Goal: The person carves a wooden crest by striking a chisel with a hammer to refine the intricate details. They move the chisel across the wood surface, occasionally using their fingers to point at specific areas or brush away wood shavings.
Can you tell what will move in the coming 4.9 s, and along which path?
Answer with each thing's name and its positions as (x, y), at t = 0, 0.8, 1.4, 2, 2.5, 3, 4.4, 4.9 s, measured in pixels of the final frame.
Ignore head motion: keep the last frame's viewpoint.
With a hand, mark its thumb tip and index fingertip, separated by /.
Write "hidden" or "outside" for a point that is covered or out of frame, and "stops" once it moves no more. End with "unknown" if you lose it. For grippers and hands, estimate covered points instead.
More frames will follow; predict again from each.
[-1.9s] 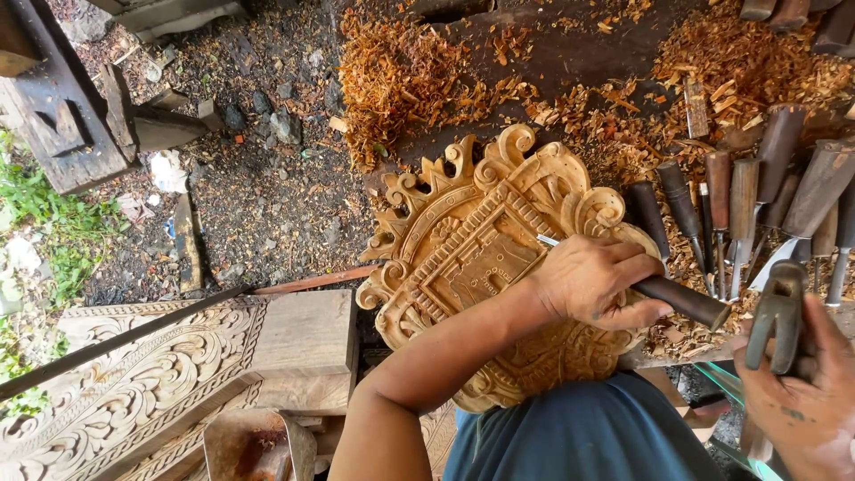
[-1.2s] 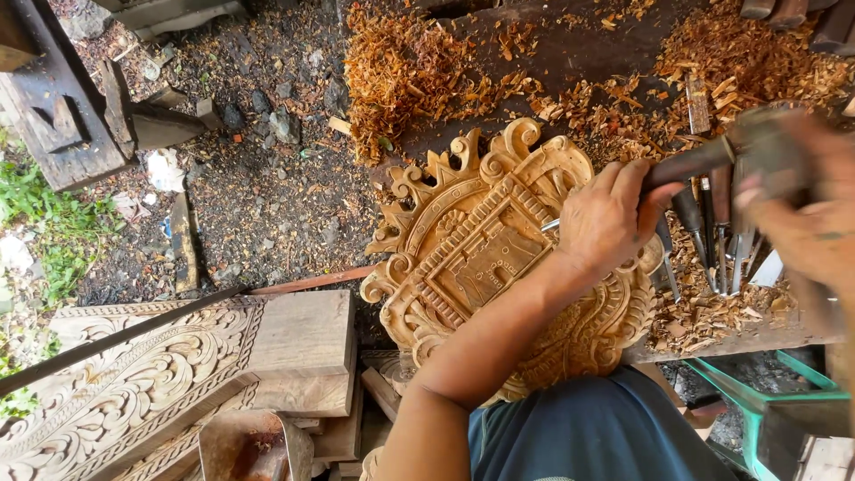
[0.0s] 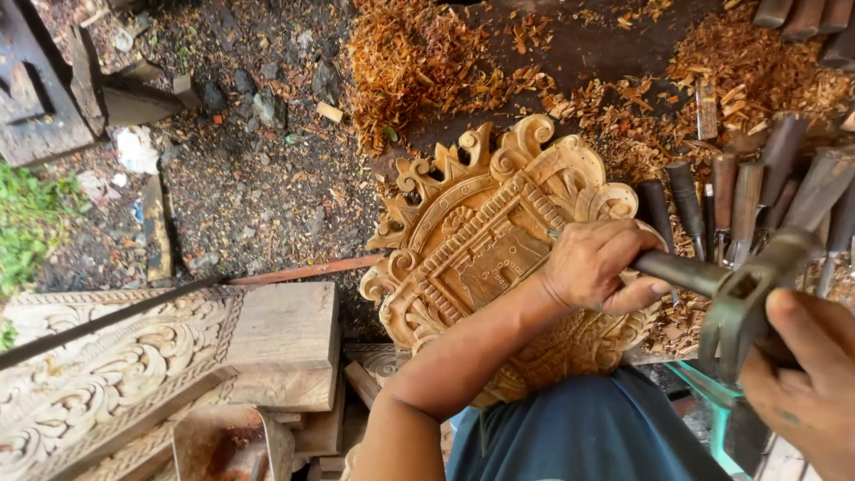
dark-handled narrow chisel: (647, 263) (657, 295) (658, 271) (668, 171) (631, 179) (615, 228) (541, 383) (552, 387)
claw hammer with wooden handle: (751, 305) (765, 350) (797, 322) (796, 169) (792, 116) (737, 223) (670, 399) (684, 390)
left hand: (663, 283)/(649, 245) (668, 325)/(665, 285) (676, 295)/(664, 257) (690, 184)/(657, 157) (656, 187)/(629, 166) (635, 244)/(623, 214) (534, 401)/(525, 347) (547, 407)/(537, 345)
right hand: (740, 349)/(747, 319) (740, 372)/(783, 342) (751, 338)/(801, 313) (777, 178)/(808, 119) (759, 144)/(758, 107) (755, 262)/(735, 263) (661, 417)/(694, 373) (675, 411)/(704, 365)

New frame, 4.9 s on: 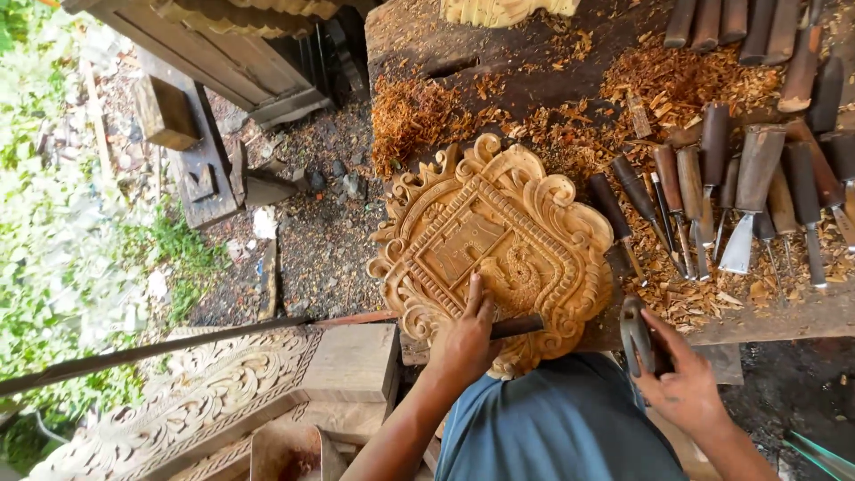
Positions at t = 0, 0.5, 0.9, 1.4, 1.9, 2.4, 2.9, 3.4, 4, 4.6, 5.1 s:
dark-handled narrow chisel: (501, 329) (469, 347) (564, 305) (557, 222) (556, 208) (561, 166) (535, 116) (508, 115) (501, 159) (509, 223) (554, 222)
claw hammer with wooden handle: (639, 342) (691, 313) (703, 314) (680, 295) (681, 238) (646, 173) (598, 87) (568, 73) (635, 146) (675, 300) (694, 272)
left hand: (498, 348)/(486, 291) (484, 355)/(475, 331) (569, 323)/(568, 289) (570, 242)/(567, 213) (570, 222)/(564, 205) (578, 170)/(565, 156) (544, 119)/(531, 111) (517, 110)/(510, 106) (510, 161)/(508, 147) (511, 227)/(523, 209) (560, 239)/(561, 215)
right hand: (636, 367)/(651, 313) (680, 326)/(702, 283) (685, 324)/(715, 282) (664, 305)/(693, 268) (661, 250)/(686, 206) (642, 181)/(649, 141) (609, 94)/(597, 43) (594, 88)/(561, 43) (612, 148)/(612, 161) (681, 294)/(673, 300) (671, 297)/(716, 249)

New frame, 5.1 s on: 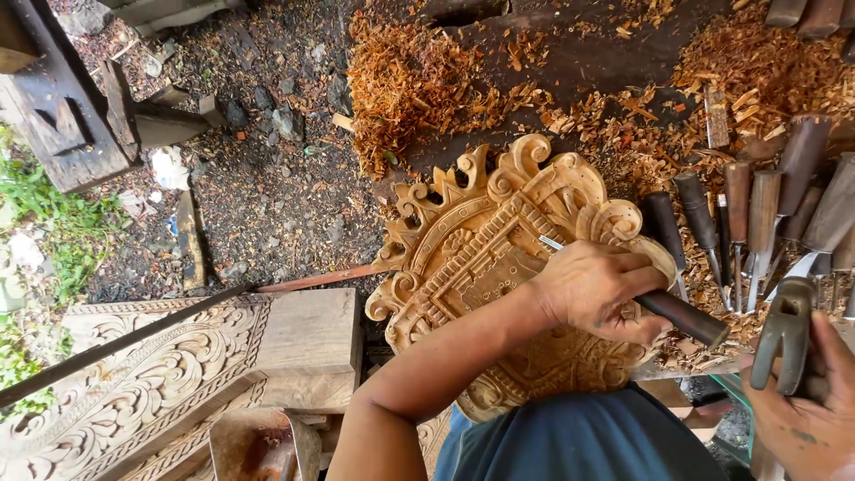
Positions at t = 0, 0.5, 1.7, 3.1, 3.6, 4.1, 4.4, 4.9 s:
dark-handled narrow chisel: (647, 297) (659, 261) (599, 231) (648, 282) (662, 236) (646, 171) (621, 188) (590, 250)
claw hammer with wooden handle: (784, 345) (817, 314) (787, 213) (795, 311) (821, 264) (829, 135) (808, 106) (683, 265)
left hand: (661, 332)/(650, 283) (682, 291)/(661, 252) (630, 245)/(601, 208) (670, 319)/(657, 272) (690, 259)/(663, 220) (666, 186)/(634, 154) (637, 202)/(609, 172) (599, 265)/(590, 232)
right hand: (747, 364)/(820, 327) (768, 329)/(794, 312) (747, 259)/(744, 206) (772, 335)/(815, 291) (770, 288)/(805, 258) (765, 160)/(784, 114) (751, 167)/(756, 121) (726, 308)/(713, 272)

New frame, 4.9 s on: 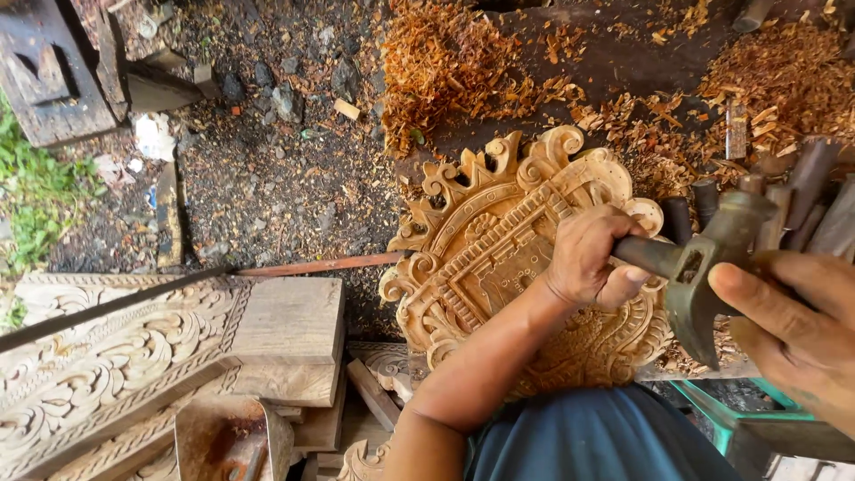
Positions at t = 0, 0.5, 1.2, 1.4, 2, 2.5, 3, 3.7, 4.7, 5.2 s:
dark-handled narrow chisel: (631, 250) (604, 229) (571, 163) (662, 282) (667, 298) (686, 246) (683, 194) (616, 216) (670, 283) (690, 197)
claw hammer with wooden handle: (715, 274) (722, 311) (809, 373) (801, 373) (791, 374) (789, 293) (803, 183) (730, 210) (803, 318) (829, 198)
left hand: (641, 264)/(631, 232) (599, 233)/(600, 216) (587, 186)/(577, 145) (686, 311)/(678, 267) (691, 334)/(678, 290) (720, 275)/(691, 233) (714, 213)/(682, 174) (636, 229)/(617, 196) (691, 314)/(679, 273) (715, 216)/(688, 173)
right hand: (752, 319)/(748, 281) (741, 371)/(733, 323) (778, 396)/(836, 355) (773, 388)/(832, 347) (762, 374)/(815, 337) (768, 306)/(800, 268) (787, 204)/(809, 171) (750, 248)/(752, 225) (773, 337)/(828, 293) (789, 236)/(842, 174)

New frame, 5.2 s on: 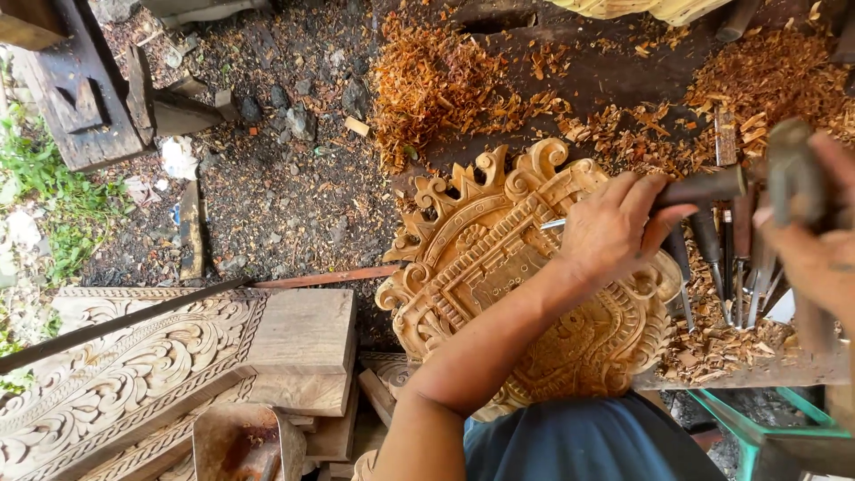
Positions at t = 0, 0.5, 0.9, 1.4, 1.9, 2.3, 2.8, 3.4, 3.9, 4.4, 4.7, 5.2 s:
dark-handled narrow chisel: (663, 196) (602, 203) (580, 231) (644, 282) (641, 270) (659, 217) (621, 157) (637, 265) (654, 230) (643, 155) (610, 152) (434, 258)
claw hammer with wooden handle: (799, 194) (724, 174) (682, 240) (796, 282) (789, 299) (804, 235) (792, 94) (815, 189) (795, 244) (766, 138) (709, 89) (785, 226)
left hand: (686, 214)/(660, 174) (625, 210)/(604, 180) (600, 244)/(584, 206) (659, 309)/(661, 268) (656, 298)/(655, 258) (680, 238)/(663, 199) (639, 166)/(616, 138) (653, 288)/(650, 245) (668, 253)/(660, 211) (658, 172)/(639, 136) (626, 162)/(603, 127) (469, 267)/(457, 240)
right hand: (764, 232)/(808, 170) (714, 211)/(710, 154) (719, 286)/(716, 238) (754, 318)/(792, 271) (753, 312)/(814, 270) (763, 242)/(807, 202) (744, 123)/(764, 87) (778, 232)/(787, 226) (769, 258)/(787, 229) (779, 173)/(784, 138) (736, 129)/(716, 88) (724, 263)/(729, 236)

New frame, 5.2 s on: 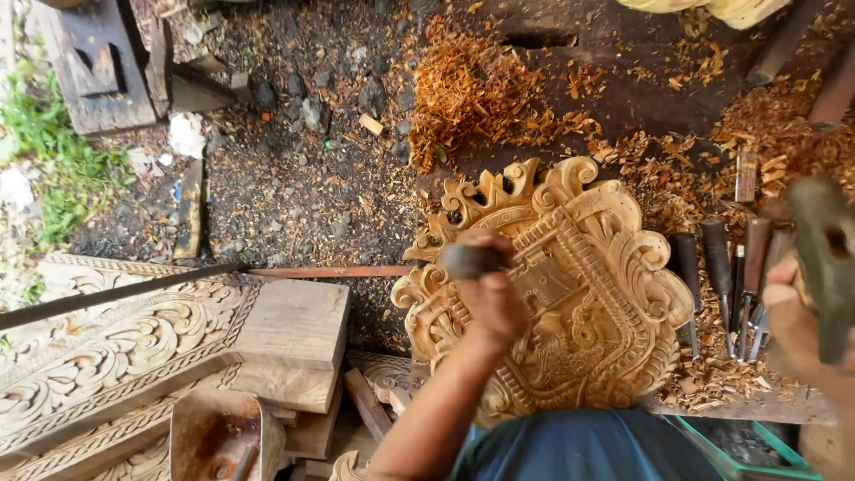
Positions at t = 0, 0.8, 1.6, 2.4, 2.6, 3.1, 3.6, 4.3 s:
dark-handled narrow chisel: (478, 261) (429, 362) (418, 379) (411, 376) (407, 372) (396, 368) (399, 366) (456, 452)
claw hammer with wooden handle: (826, 267) (836, 440) (783, 365) (795, 354) (786, 350) (774, 329) (788, 306) (815, 402)
carved wooden crest: (545, 294) (557, 332) (536, 319) (550, 309) (551, 302) (545, 293) (532, 298) (549, 313)
left hand: (514, 273)/(503, 245) (476, 358)/(481, 353) (461, 369)/(449, 368) (449, 360)/(440, 359) (448, 356)/(433, 354) (441, 358)/(423, 352) (443, 356)/(426, 351) (496, 434)/(488, 429)
right hand: (759, 297)/(768, 271) (795, 406)/(835, 419) (689, 345)/(690, 344) (691, 335)/(694, 329) (692, 329)/(697, 322) (687, 307)/(699, 300) (675, 302)/(686, 292) (724, 384)/(735, 369)

